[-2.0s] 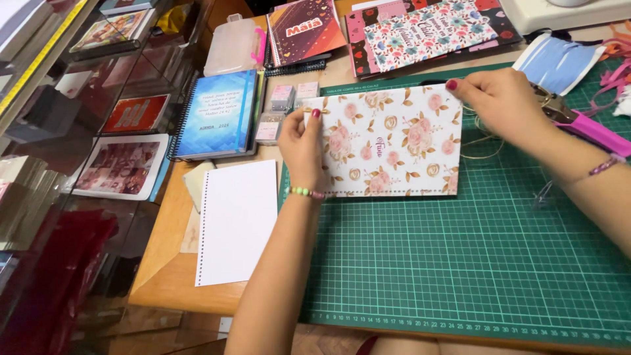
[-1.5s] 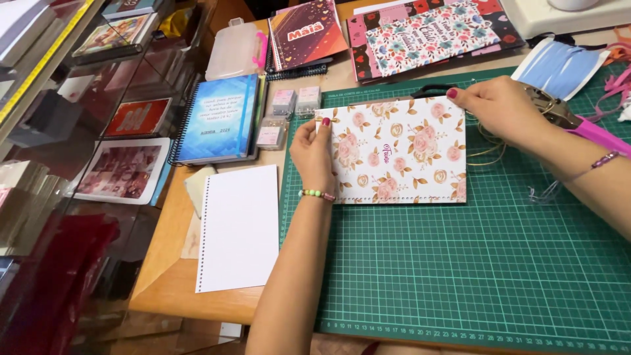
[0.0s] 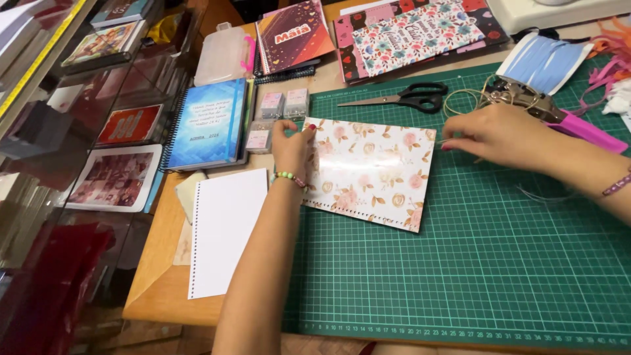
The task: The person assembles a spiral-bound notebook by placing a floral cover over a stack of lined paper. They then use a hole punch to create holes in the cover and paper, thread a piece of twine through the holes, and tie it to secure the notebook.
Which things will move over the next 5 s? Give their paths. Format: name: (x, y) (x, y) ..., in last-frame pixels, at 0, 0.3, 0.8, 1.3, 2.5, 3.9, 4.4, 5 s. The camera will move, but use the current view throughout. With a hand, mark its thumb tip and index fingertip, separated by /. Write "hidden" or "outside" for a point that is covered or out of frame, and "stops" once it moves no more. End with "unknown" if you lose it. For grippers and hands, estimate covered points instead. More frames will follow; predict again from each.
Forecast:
floral-covered notebook stack: (365, 174) (359, 172) (364, 177) (365, 182) (361, 195) stops
left hand: (312, 128)/(295, 131) (307, 129)/(290, 130) (319, 121)/(304, 122) (327, 121)/(311, 118) (328, 139)/(320, 131) stops
right hand: (448, 148)/(447, 142) (469, 134)/(444, 140) (437, 153)/(451, 161) (428, 176)/(425, 176) (416, 186)/(415, 183) (419, 167)/(426, 174) (411, 173)/(414, 172) (413, 172)/(416, 173)

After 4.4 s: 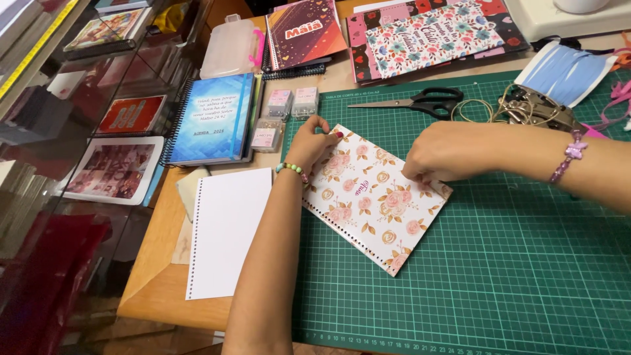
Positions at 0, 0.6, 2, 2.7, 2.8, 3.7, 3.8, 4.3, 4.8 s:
right hand: (425, 180)/(428, 179) (426, 179)/(430, 180) (427, 185)/(431, 185) (432, 185)/(438, 185) (431, 187)/(438, 188) (427, 182)/(436, 179) (431, 183)/(436, 179) (431, 181)/(438, 179) (425, 172)/(433, 177)

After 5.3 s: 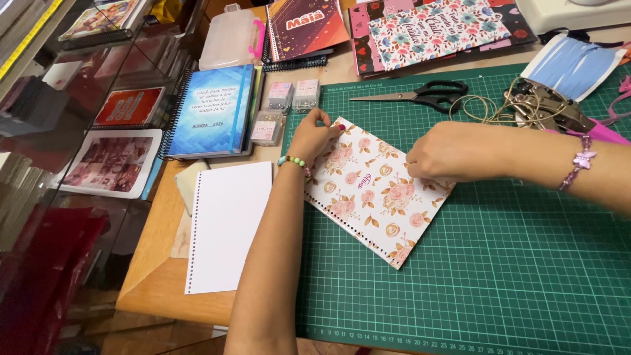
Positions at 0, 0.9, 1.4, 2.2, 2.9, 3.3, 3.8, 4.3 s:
floral-covered notebook stack: (375, 190) (376, 190) (376, 190) (376, 190) (374, 190) (372, 192) (385, 199) (385, 199)
bundle of gold twine: (501, 106) (501, 106) (501, 106) (501, 106) (501, 106) (501, 123) (497, 112) (508, 114)
left hand: (345, 133)/(334, 130) (342, 133)/(331, 129) (341, 135)/(331, 131) (343, 133)/(334, 130) (341, 134)/(330, 127) (335, 128)/(320, 127) (365, 121)/(346, 113) (404, 92)/(415, 94)
right hand: (422, 171)/(431, 174) (433, 163)/(439, 170) (429, 166)/(434, 171) (427, 169)/(431, 172) (431, 171)/(432, 176) (469, 111)/(456, 113) (462, 59)/(464, 55) (417, 103)/(415, 97)

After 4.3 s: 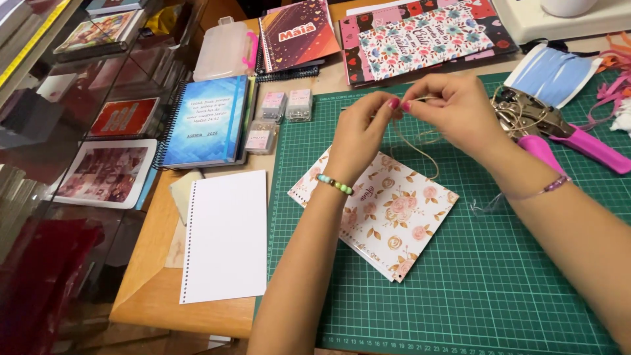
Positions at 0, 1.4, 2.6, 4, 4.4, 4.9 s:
black-handled scissors: (407, 104) (407, 104) (406, 104) (412, 151) stops
bundle of gold twine: (493, 120) (493, 121) (458, 144) (472, 125) stops
left hand: (393, 101)/(404, 102) (380, 82)/(388, 86) (382, 147)/(384, 155) (367, 120)/(374, 123) (383, 122)/(377, 132) (384, 120)/(376, 134)
right hand: (407, 110)/(404, 105) (387, 156)/(378, 160) (434, 109)/(435, 105) (412, 181)/(424, 181) (420, 181)/(425, 181) (413, 178)/(426, 179)

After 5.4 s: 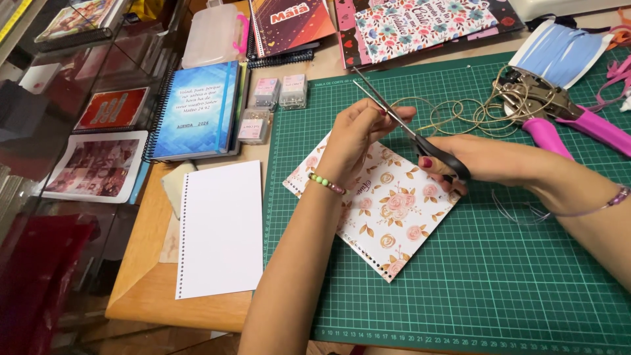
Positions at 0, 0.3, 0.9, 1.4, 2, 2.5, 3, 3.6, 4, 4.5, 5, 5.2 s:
black-handled scissors: (416, 138) (415, 138) (417, 141) (422, 116) (414, 126) (399, 177) (394, 195) stops
bundle of gold twine: (479, 111) (478, 112) (491, 111) (491, 111) (491, 111) (491, 111) (491, 111) (487, 109) (519, 94) (509, 98) (496, 94) (494, 92)
short piece of gold twine: hidden hidden hidden (353, 166) (386, 147) (367, 148) (368, 135) (364, 155) (364, 157) (348, 158) stops
left hand: (383, 106)/(376, 121) (383, 105)/(375, 122) (382, 106)/(373, 122) (380, 114)/(382, 123) (407, 240)/(431, 226) (345, 146)/(360, 143) (363, 169)/(361, 168) (357, 156)/(342, 176) (356, 156)/(345, 175) (466, 160)/(473, 113) (486, 119)/(488, 120) (476, 113)/(476, 93)
right hand: (415, 165)/(432, 173) (414, 166)/(430, 174) (417, 170)/(427, 176) (443, 146)/(416, 137) (440, 154)/(415, 124) (417, 205)/(403, 176) (428, 190)/(422, 174) (461, 127)/(464, 126) (552, 57)/(545, 49) (503, 84)/(502, 67) (507, 100)/(487, 76) (489, 97)/(468, 84)

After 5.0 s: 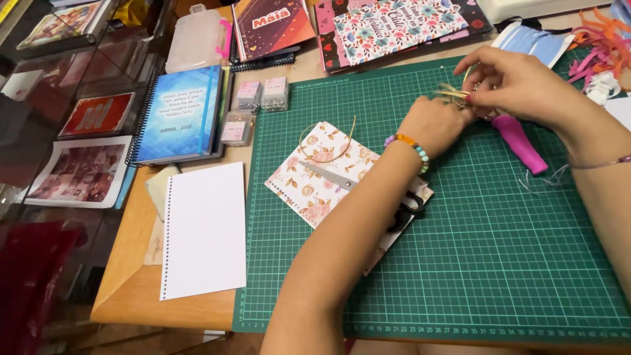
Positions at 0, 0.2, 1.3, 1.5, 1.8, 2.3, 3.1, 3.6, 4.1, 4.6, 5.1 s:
bundle of gold twine: (463, 95) (459, 92) (425, 95) (425, 92) (420, 77) (405, 45) (452, 32) (508, 45) outside (600, 34) (600, 34)
left hand: (461, 118)/(463, 120) (449, 113)/(449, 93) (389, 65)/(441, 64) (413, 59)/(436, 87) (416, 62)/(407, 84) (401, 37)/(403, 51) (454, 10)/(454, 32) (506, 47)/(498, 34) (561, 43)/outside (465, 60)/(478, 48) (323, 127)/(323, 119)
right hand: (476, 100)/(458, 77) (459, 98)/(440, 85) (406, 70)/(419, 81) (417, 76)/(413, 72) (467, 104)/(477, 61) (474, 132)/(492, 62) (485, 33)/(459, 37) (507, 42)/(505, 36) outside (478, 45)/(481, 24) (356, 206)/(359, 184)

